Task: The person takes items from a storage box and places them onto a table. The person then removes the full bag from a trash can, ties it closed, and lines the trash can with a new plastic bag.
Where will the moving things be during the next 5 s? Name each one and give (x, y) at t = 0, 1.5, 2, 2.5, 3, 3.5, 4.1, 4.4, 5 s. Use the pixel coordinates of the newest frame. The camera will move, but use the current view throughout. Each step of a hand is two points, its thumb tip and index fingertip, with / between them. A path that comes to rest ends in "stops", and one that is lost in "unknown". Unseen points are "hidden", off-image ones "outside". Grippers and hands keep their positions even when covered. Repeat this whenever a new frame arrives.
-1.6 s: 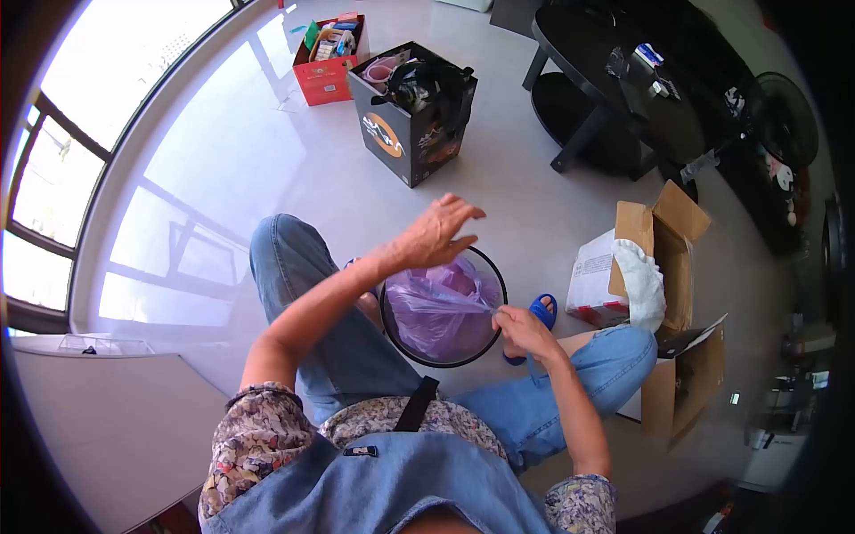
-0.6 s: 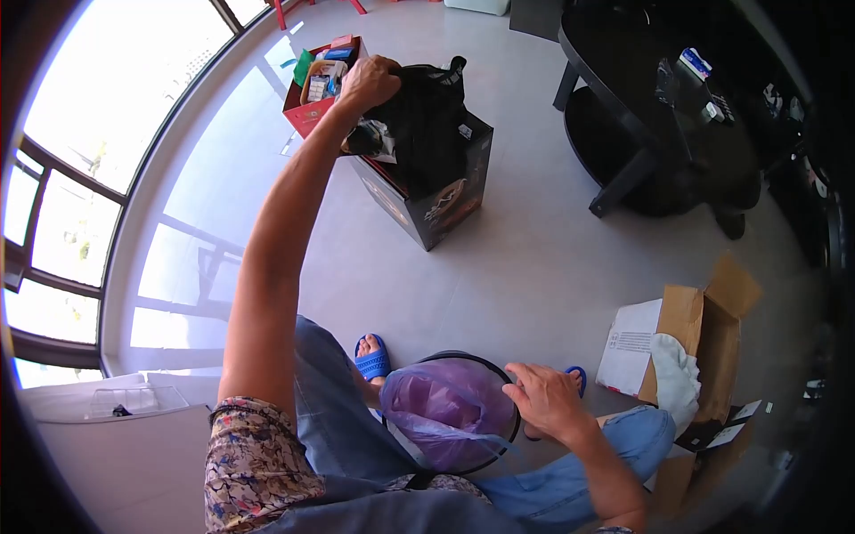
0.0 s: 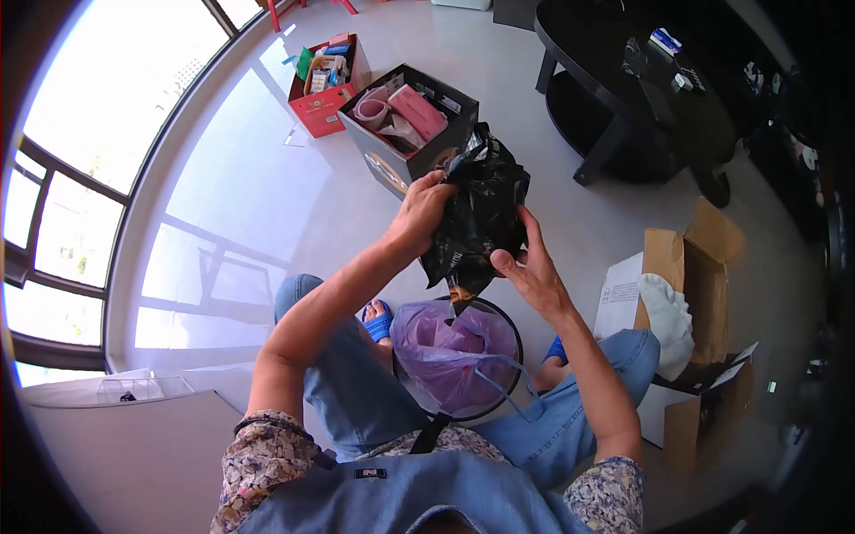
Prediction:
dark green trash bag package: (476, 211) (482, 238) (473, 243) (444, 243) (475, 242) (462, 240) (484, 245) (493, 250) (495, 253)
black trash bag: hidden (574, 234) (570, 254) (528, 287) (529, 355) hidden hidden hidden hidden
left hand: (458, 185)/(467, 181) (473, 198)/(469, 225) (474, 207)/(459, 237) (447, 203)/(440, 230) (487, 236)/(471, 254) (502, 251)/(484, 264) (494, 242)/(497, 238) (496, 248)/(501, 242) (467, 226)/(487, 236)
right hand: (498, 255)/(518, 210) (687, 235)/(682, 237) (659, 239)/(651, 224) (620, 306)/(604, 222) (495, 278)/(484, 262) (494, 263)/(502, 268) (518, 255)/(531, 218) (538, 244)/(542, 226) (534, 260)/(527, 243)

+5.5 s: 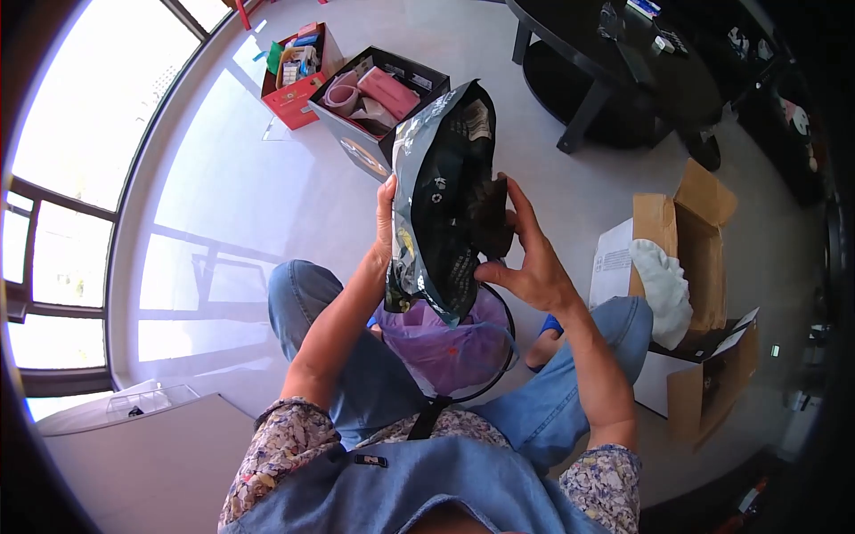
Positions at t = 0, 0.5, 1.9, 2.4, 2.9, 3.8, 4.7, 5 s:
dark green trash bag package: (438, 203) (455, 208) (372, 65) (376, 60) (408, 86) stops
black trash bag: (492, 216) (532, 230) (607, 191) (586, 192) (570, 196) (568, 178) (561, 174) (561, 174)
pink tissue pack: (387, 92) (387, 92) (387, 92) (387, 92) (387, 92) hidden (372, 76) (349, 31)
left hand: (390, 172)/(438, 162) (428, 175)/(460, 184) (347, 65)/(347, 64) (347, 67)/(348, 64) (383, 107)/(378, 107) (377, 89)/(385, 77) (363, 77)/(367, 70) (330, 43)/(328, 29)
right hand: (484, 266)/(518, 179) (566, 212)/(551, 207) (638, 172)/(634, 170) (616, 172)/(610, 165) (592, 172)/(586, 166) (597, 171)/(591, 176) (600, 172)/(596, 175) (602, 171)/(598, 173)

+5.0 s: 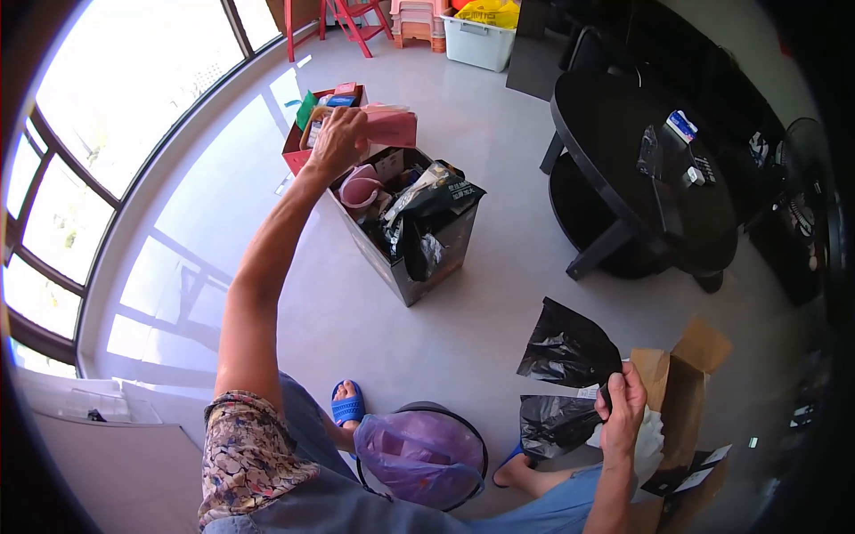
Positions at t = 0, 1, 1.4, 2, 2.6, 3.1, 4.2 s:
black trash bag: (574, 367) (650, 445) (650, 440) (445, 494) (407, 518) (389, 513) (328, 514)
pink tissue pack: (387, 127) (718, 219) stops
purple trash bag: (419, 457) (419, 457) (419, 457) (419, 457) (419, 457) (419, 457) (404, 495)
left hand: (364, 137)/(365, 120) (714, 222)/(728, 194) (612, 406)/(625, 370) (362, 462)/(394, 442) (307, 464)/(348, 462) (314, 452)/(328, 436) (341, 487)/(363, 490)
right hand: (615, 373)/(610, 372) (676, 431)/(668, 430) (688, 415)/(679, 416) outside/(492, 512) outside/(488, 529) outside outside

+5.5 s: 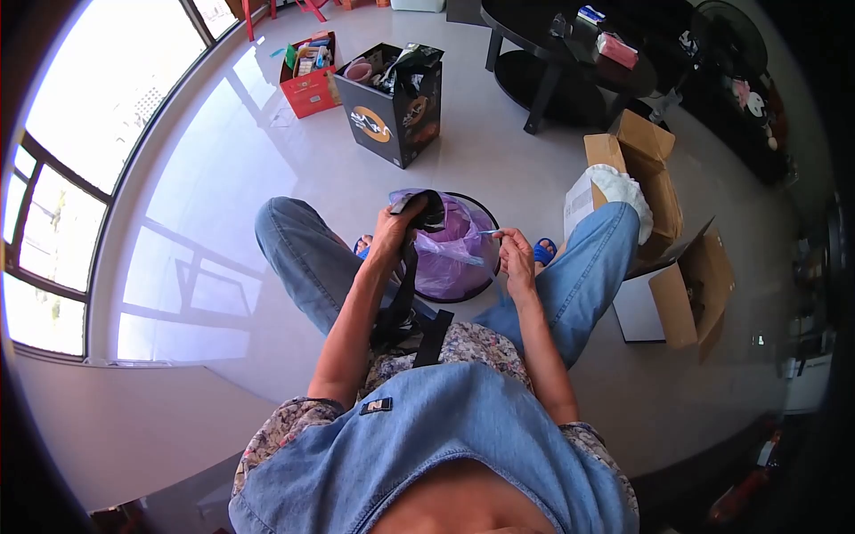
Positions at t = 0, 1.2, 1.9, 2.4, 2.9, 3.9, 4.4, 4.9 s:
black trash bag: (403, 274) (406, 276) (427, 286) (434, 286) (416, 278) (410, 289) (408, 282) (405, 276)
white cloth: (623, 195) (623, 195) (623, 195) (623, 195) (623, 195) (673, 219) (660, 192) (627, 205)
left hand: (420, 197)/(421, 210) (410, 225)/(421, 212) (443, 246)/(448, 237) (448, 251)/(453, 243) (415, 222)/(413, 220) (393, 207)/(399, 214) (387, 206)/(398, 213) (377, 207)/(388, 212)
right hand: (504, 234)/(496, 235) (529, 253)/(527, 252) (525, 249)/(520, 245) (486, 254)/(483, 250) (536, 224)/(553, 201) (681, 229)/(690, 227) (636, 204)/(656, 195) (624, 222)/(629, 198)

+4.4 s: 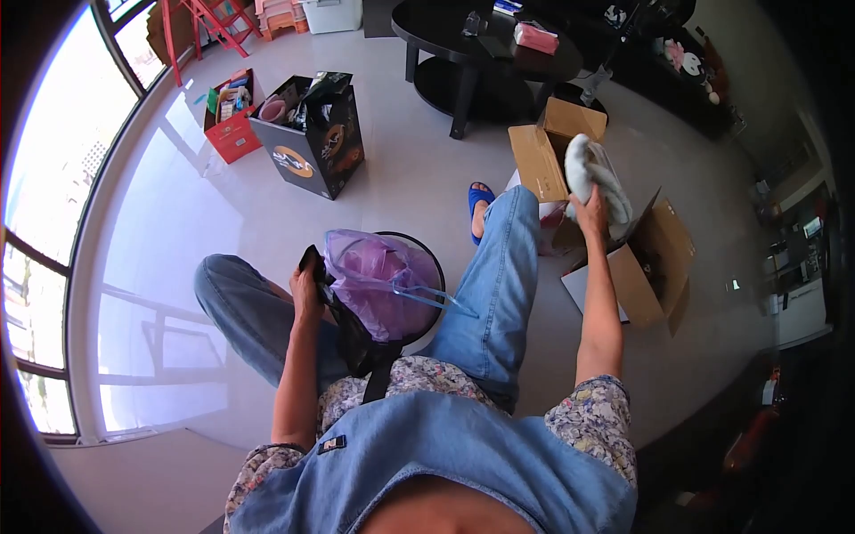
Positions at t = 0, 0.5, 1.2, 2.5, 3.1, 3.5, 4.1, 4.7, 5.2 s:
black trash bag: (345, 323) (340, 319) (316, 292) (343, 284) (350, 260) (333, 259) (356, 267) (371, 286) (338, 290)
white cloth: (594, 178) (564, 197) (568, 203) stops
left hand: (309, 252)/(323, 257) (300, 256)/(312, 257) (270, 257)/(286, 244) (225, 248)/(267, 236) (347, 304)/(355, 297) (301, 277)/(308, 269) (322, 286)/(348, 287) (337, 276)/(345, 280) (320, 277)/(322, 290)
right hand: (571, 196)/(591, 181) (561, 216)/(563, 190) (345, 318)/(343, 301) (367, 250)/(363, 248) (378, 227)/(381, 214) (375, 248)/(368, 238) (378, 309)/(368, 302) (392, 313)/(385, 312) (400, 274)/(406, 235)

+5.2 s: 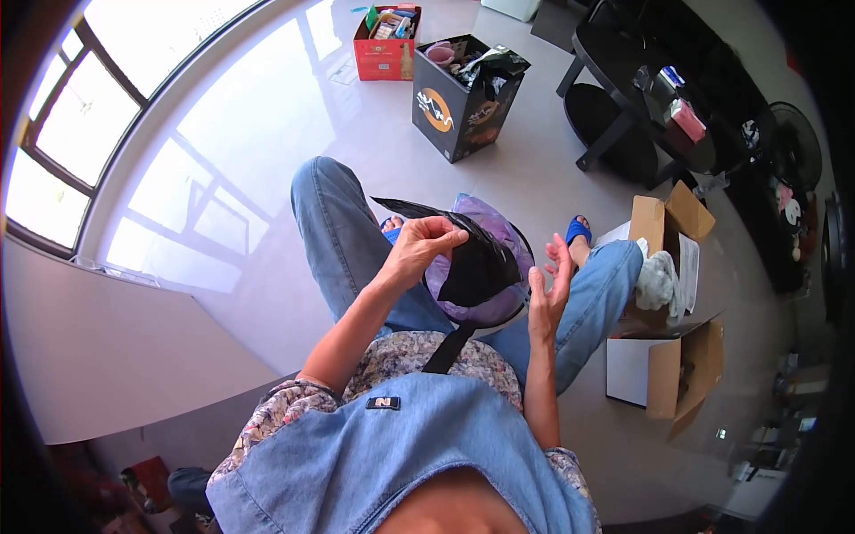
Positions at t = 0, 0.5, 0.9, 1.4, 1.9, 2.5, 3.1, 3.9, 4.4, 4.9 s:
black trash bag: (474, 254) (461, 222) (484, 237) (524, 208) (473, 213) (437, 209) (508, 241) (501, 235) (480, 293) (456, 288)
left hand: (465, 233)/(457, 245) (488, 254)/(476, 263) (483, 249)/(485, 243) (496, 289)/(512, 244) (505, 273)/(508, 251) (492, 259)/(497, 256) (391, 190)/(392, 192) (381, 185)/(384, 189) (500, 268)/(495, 260) (443, 213)/(446, 200)
right hand: (535, 269)/(557, 238) (476, 268)/(494, 253) (503, 259)/(500, 254) (515, 252)/(512, 248) (534, 252)/(536, 264) (502, 265)/(511, 265) (607, 252)/(595, 247) (614, 245)/(609, 234) (572, 221)/(535, 219) (538, 243)/(528, 234)

